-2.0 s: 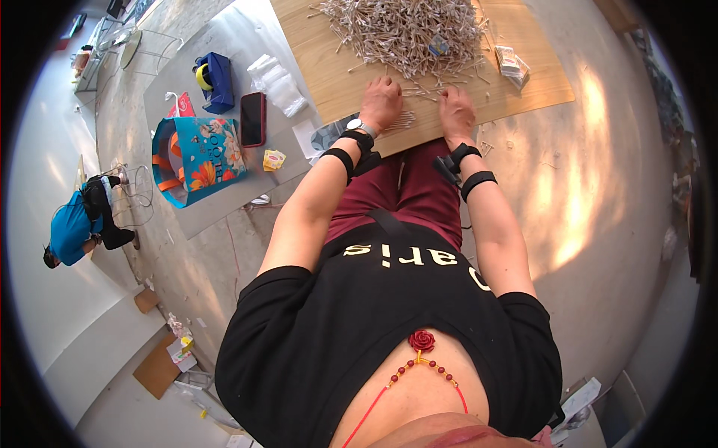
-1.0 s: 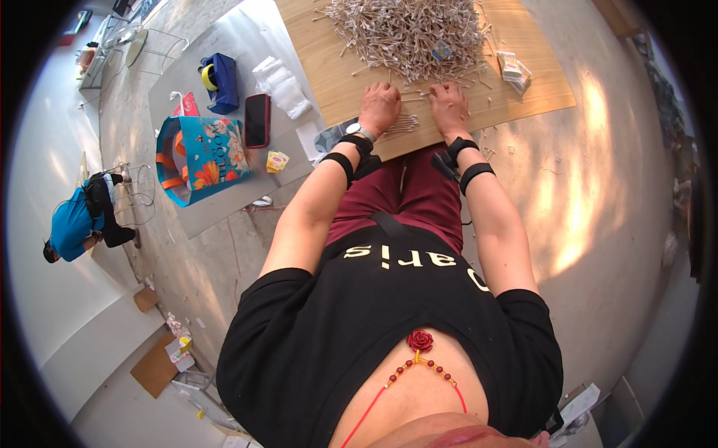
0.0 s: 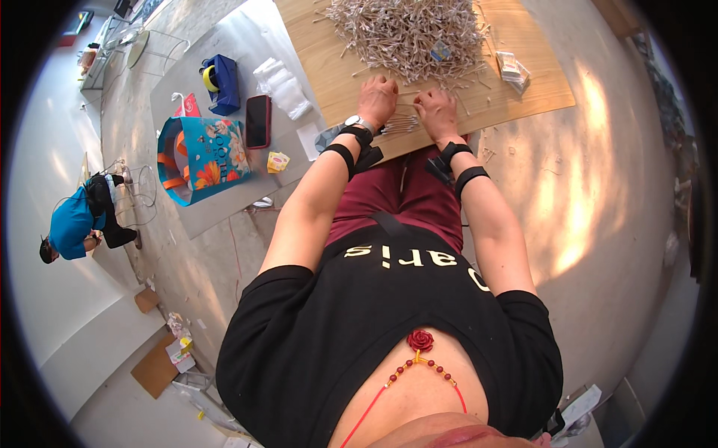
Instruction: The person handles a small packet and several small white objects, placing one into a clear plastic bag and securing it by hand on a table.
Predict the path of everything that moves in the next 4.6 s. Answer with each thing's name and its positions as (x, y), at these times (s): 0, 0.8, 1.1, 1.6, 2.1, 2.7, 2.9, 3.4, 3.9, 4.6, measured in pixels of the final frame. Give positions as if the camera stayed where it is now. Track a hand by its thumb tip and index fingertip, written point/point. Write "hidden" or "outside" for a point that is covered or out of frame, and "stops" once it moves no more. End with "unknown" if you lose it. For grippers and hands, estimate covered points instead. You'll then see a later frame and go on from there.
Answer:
left hand: (396, 94)/(394, 92) (388, 94)/(384, 91) (383, 89)/(378, 88) (388, 109)/(388, 108) (383, 111)/(381, 110) (374, 123)/(372, 120) (378, 125)/(376, 120) (393, 138)/(382, 108) (405, 134)/(393, 101) (420, 143)/(402, 103)
right hand: (415, 106)/(417, 102) (437, 107)/(440, 101) (443, 109)/(445, 106) (420, 102)/(422, 99) (445, 98)/(445, 93) (435, 96)/(431, 93) (411, 103)/(410, 100) (413, 108)/(408, 104) (418, 109)/(411, 98) (417, 128)/(429, 106)

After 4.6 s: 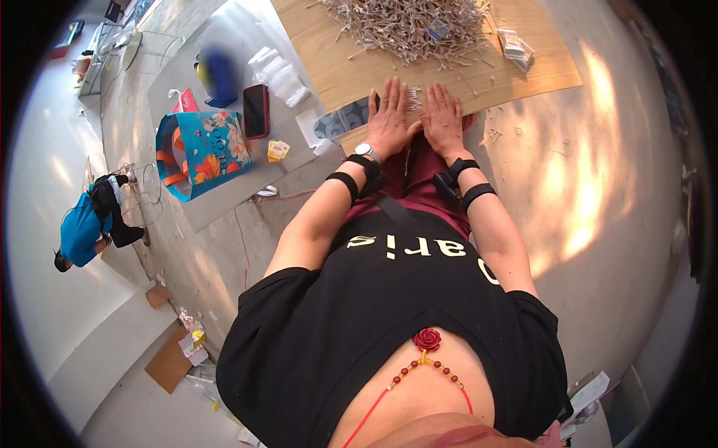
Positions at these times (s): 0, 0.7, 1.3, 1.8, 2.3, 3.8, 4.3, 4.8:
left hand: (423, 124)/(402, 84) (408, 119)/(379, 85) (404, 118)/(376, 87) (394, 102)/(393, 93) (396, 99)/(397, 93) (401, 115)/(377, 86) (404, 113)/(382, 82) (407, 113)/(388, 81)

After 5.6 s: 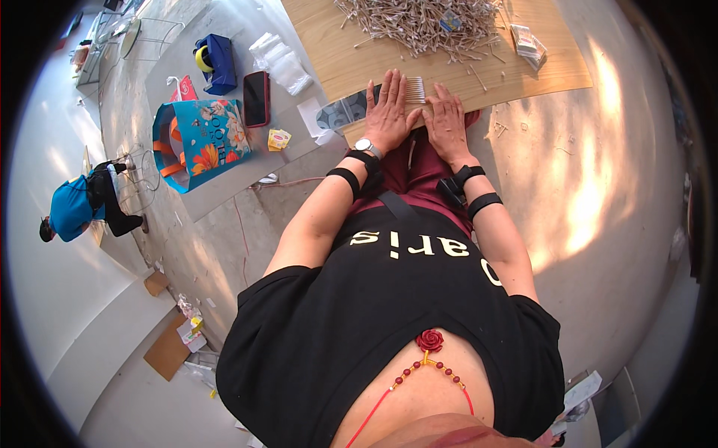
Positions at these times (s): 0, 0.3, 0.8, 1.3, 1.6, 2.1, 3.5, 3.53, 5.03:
right hand: (425, 113)/(429, 96) (424, 111)/(428, 93) (425, 110)/(427, 90) (424, 107)/(427, 87) (425, 106)/(426, 86) (423, 102)/(425, 81) (403, 99)/(406, 75) (403, 99)/(406, 75) (415, 102)/(428, 74)

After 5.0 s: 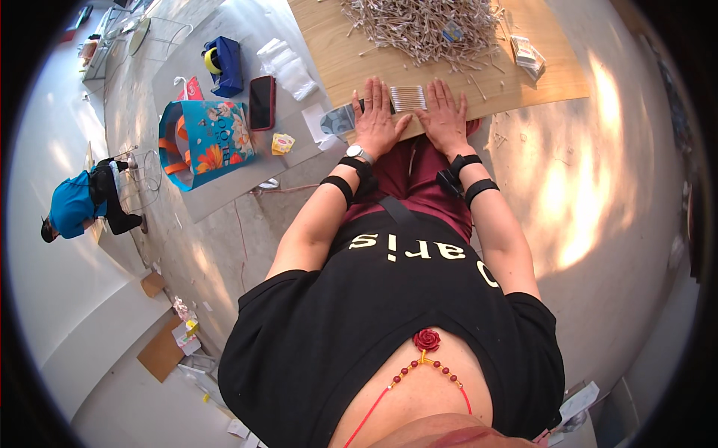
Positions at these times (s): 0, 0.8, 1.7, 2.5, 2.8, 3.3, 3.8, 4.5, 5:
bunch of cotton swabs: (407, 99) hidden hidden (403, 102) (403, 102) (402, 103) (403, 103) (386, 105) (373, 107)

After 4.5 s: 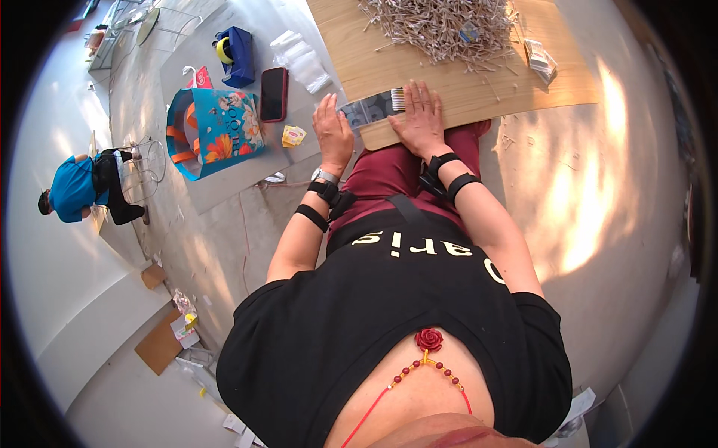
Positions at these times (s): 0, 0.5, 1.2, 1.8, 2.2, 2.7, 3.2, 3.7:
bunch of cotton swabs: (400, 102) (387, 103) (385, 104) (385, 103) (385, 104) (375, 106) (372, 105) (366, 111)
left hand: (343, 113)/(336, 95) (359, 122)/(353, 112) (375, 113)/(361, 110) (373, 114)/(361, 111) (367, 113)/(358, 113) (369, 112)/(361, 113) (368, 111)/(362, 114) (329, 114)/(328, 117)

